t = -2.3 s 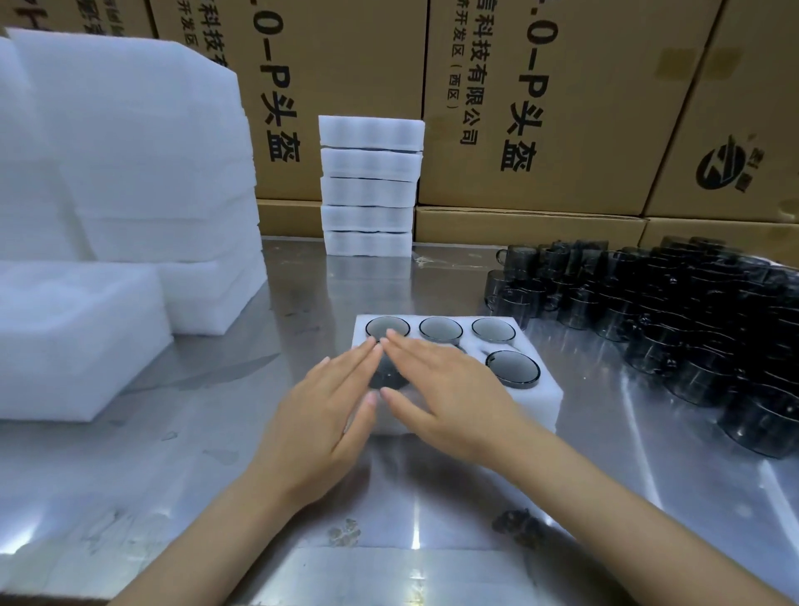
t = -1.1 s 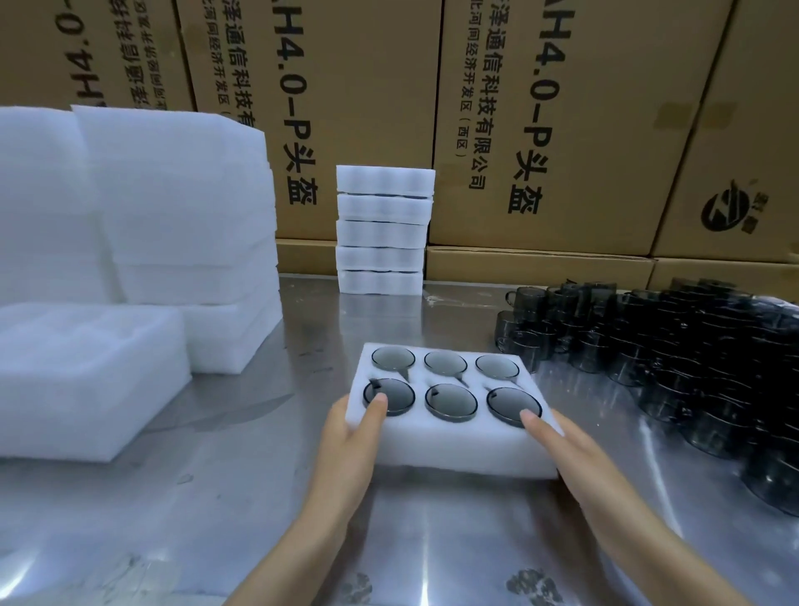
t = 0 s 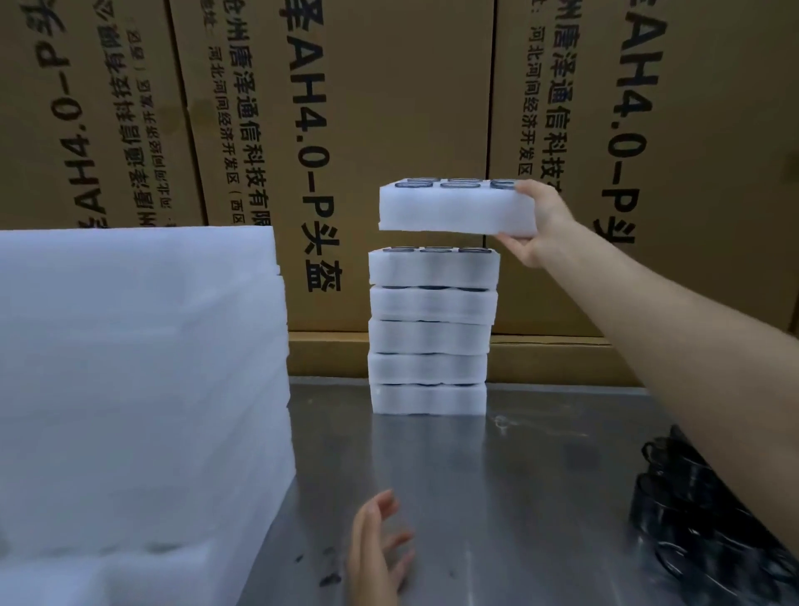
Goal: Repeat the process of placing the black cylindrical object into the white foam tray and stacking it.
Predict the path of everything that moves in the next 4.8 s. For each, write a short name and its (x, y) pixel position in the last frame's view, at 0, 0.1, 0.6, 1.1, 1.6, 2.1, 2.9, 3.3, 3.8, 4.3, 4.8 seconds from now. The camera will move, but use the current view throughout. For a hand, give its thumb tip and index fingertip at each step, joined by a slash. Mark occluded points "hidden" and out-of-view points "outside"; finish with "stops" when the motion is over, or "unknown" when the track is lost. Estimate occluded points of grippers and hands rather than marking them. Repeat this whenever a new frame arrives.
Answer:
white foam tray filled with cups: (457, 207) (445, 212) (427, 228) (433, 234) (442, 235) stops
left hand: (372, 501)/(393, 491) (367, 496)/(392, 488) (355, 504)/(381, 493) (363, 502)/(391, 497) (378, 497)/(403, 487) outside outside/(64, 591) outside outside outside outside
right hand: (507, 184)/(518, 203) (490, 185)/(505, 202) (474, 201)/(487, 211) (481, 207)/(504, 230) (497, 328)/(515, 319) outside outside outside outside outside outside

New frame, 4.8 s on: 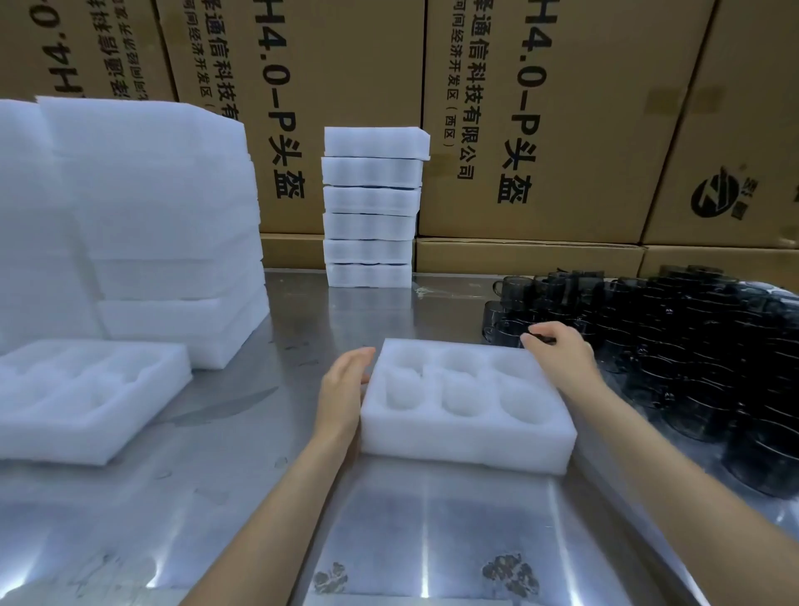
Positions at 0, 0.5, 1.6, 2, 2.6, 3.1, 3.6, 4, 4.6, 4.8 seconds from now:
smoky black glass cup: (512, 330) (510, 332) (415, 352) (416, 353) (416, 364) stops
smoky black glass cup: (517, 294) (517, 294) (517, 294) (517, 294) (517, 294) (517, 294) (514, 292) (499, 295) (477, 329) (467, 348)
left hand: (367, 353)/(378, 352) (377, 373)/(401, 363) (384, 357)/(395, 363) (390, 354)/(394, 320) (402, 375)/(413, 348) (360, 350)/(372, 347) (367, 349)/(372, 346) (369, 349)/(375, 345) (365, 349)/(378, 346) (369, 350)/(382, 348)
right hand: (525, 331)/(530, 336) (497, 322)/(529, 353) (419, 345)/(416, 349) (438, 322)/(422, 302) (425, 374)/(414, 348) (521, 302)/(523, 284) (511, 299)/(524, 287) (504, 297)/(498, 299) (488, 338)/(482, 349) (482, 351)/(479, 362)

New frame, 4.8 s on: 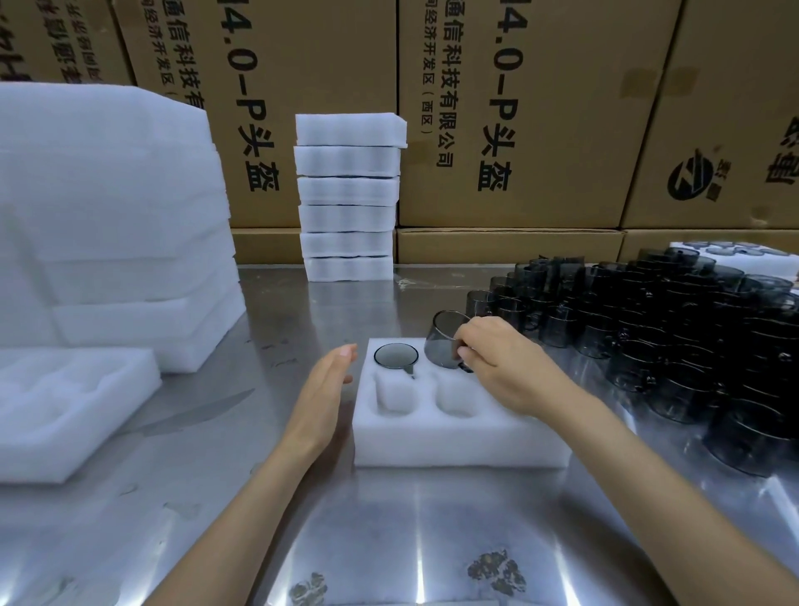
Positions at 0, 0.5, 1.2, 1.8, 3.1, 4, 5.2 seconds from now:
smoky black glass cup: (448, 340) (454, 351) (450, 356) stops
smoky black glass cup: hidden hidden (538, 278) (531, 280) (540, 316) (510, 351) (509, 359)
left hand: (346, 346)/(361, 344) (397, 341)/(402, 311) (456, 364)/(454, 336) (352, 335)/(368, 333) (339, 333)/(368, 339) (480, 357)/(491, 313) (507, 376)/(506, 347)
right hand: (464, 342)/(461, 354) (468, 335)/(450, 335) (462, 354)/(446, 334) (529, 276)/(530, 255) (537, 275)/(539, 327) (511, 333)/(499, 334) (544, 348)/(534, 326)

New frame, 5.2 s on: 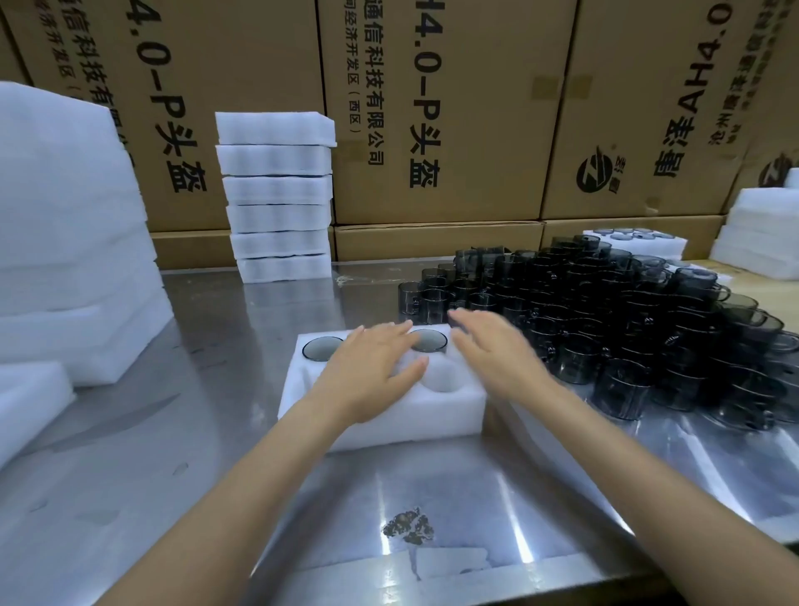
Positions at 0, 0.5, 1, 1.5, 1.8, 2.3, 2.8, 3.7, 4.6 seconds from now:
smoky black glass cup: hidden (629, 335) (498, 333) (433, 341) (446, 356) (442, 367) (441, 375) stops
smoky black glass cup: hidden hidden hidden hidden hidden hidden hidden (671, 323) (407, 376)
left hand: (422, 355)/(423, 330) (413, 367)/(411, 360) (447, 387)/(431, 336) (418, 335)/(439, 357) (406, 349)/(414, 336) (416, 379)/(413, 343) (438, 417)/(432, 345) (410, 424)/(418, 389) (436, 408)/(407, 343)
right hand: (456, 328)/(449, 309) (614, 317)/(626, 304) (485, 315)/(471, 290) (424, 345)/(423, 296) (426, 365)/(437, 315) (414, 380)/(430, 329) (436, 381)/(431, 334) (638, 314)/(662, 290) (391, 356)/(394, 350)

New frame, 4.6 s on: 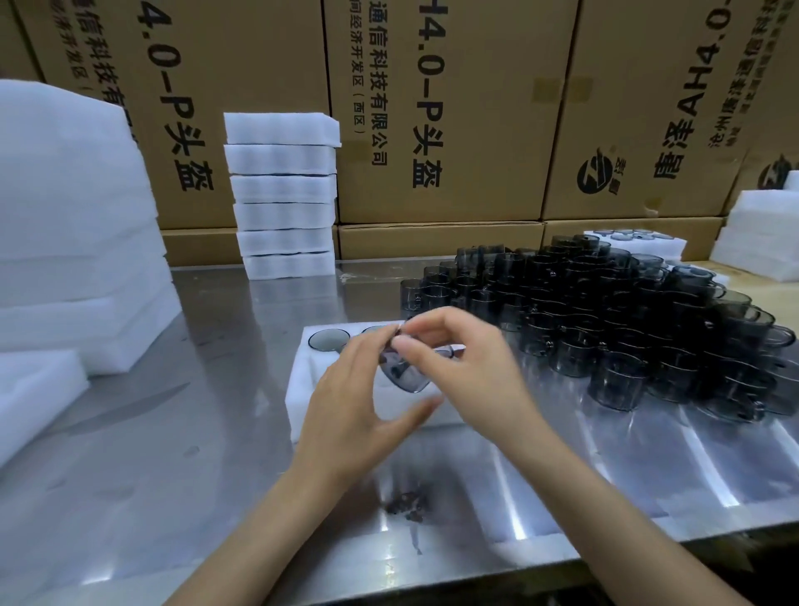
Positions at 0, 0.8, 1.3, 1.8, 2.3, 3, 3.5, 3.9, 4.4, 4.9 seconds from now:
smoky black glass cup: (409, 362) (385, 352) (381, 358) (385, 370) stops
smoky black glass cup: hidden hidden hidden hidden hidden (686, 323) (492, 310) (329, 348) (324, 363) (322, 368)
left hand: (437, 392)/(410, 331) (342, 363)/(343, 321) (342, 377)/(355, 339) (364, 393)/(383, 351) (366, 413)/(370, 373) (356, 392)/(368, 362) (334, 366)/(348, 341) (326, 394)/(302, 324) (330, 394)/(315, 339) (336, 399)/(319, 343)
right hand: (395, 342)/(397, 336) (354, 361)/(371, 323) (347, 372)/(371, 335) (374, 385)/(374, 356) (377, 396)/(379, 350) (656, 316)/(676, 308) (481, 308)/(505, 322) (346, 347)/(335, 333) (340, 361)/(334, 358) (336, 377)/(336, 374)

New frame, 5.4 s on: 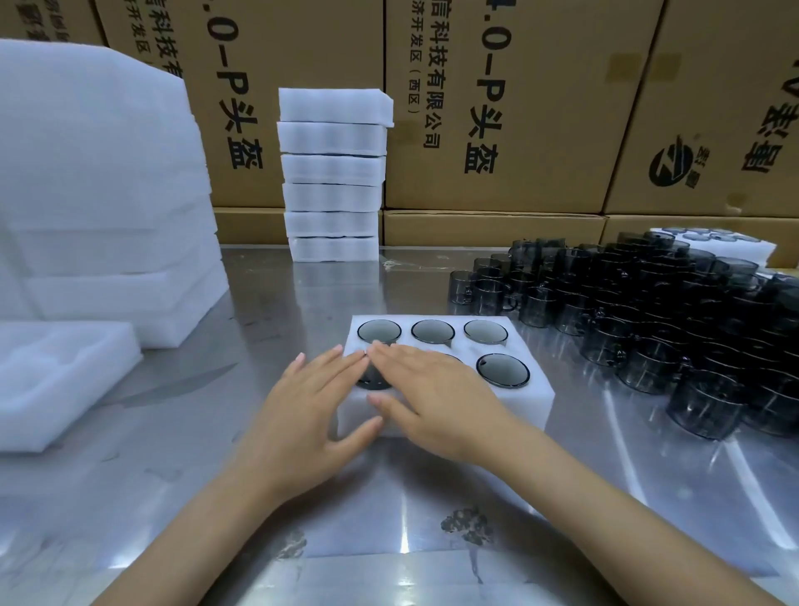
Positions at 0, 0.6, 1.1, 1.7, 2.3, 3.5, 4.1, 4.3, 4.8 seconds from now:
white six-hole foam tray: (443, 375) (443, 375) (419, 296) (438, 223) (426, 247) (421, 239) stops
smoky black glass cup: (380, 332) (380, 332) (361, 257) (406, 208) (398, 228) (387, 223) stops
smoky black glass cup: (432, 332) (432, 332) (415, 257) (436, 203) (423, 230) (409, 221) stops
smoky black glass cup: (486, 332) (486, 332) (468, 257) (469, 198) (448, 231) (433, 222) stops
smoky black glass cup: (502, 370) (502, 370) (479, 290) (467, 204) (452, 242) (441, 232) stops
smoky black glass cup: (439, 373) (439, 373) (417, 290) (431, 210) (424, 240) (417, 232) stops
smoky black glass cup: (375, 374) (375, 371) (353, 288) (397, 215) (395, 237) (391, 233) stops
left hand: (379, 419)/(368, 359) (367, 418)/(333, 346) (360, 287)/(351, 271) (343, 276)/(343, 274) (356, 257)/(357, 261) (367, 272)/(364, 264) (350, 278)/(348, 276) (365, 304)/(363, 296) (280, 365)/(252, 326)
right hand: (369, 391)/(363, 338) (487, 349)/(506, 328) (479, 290)/(495, 278) (459, 202)/(474, 204) (436, 224)/(460, 230) (390, 261)/(412, 238) (399, 306)/(406, 283) (408, 325)/(411, 302) (421, 371)/(409, 360)

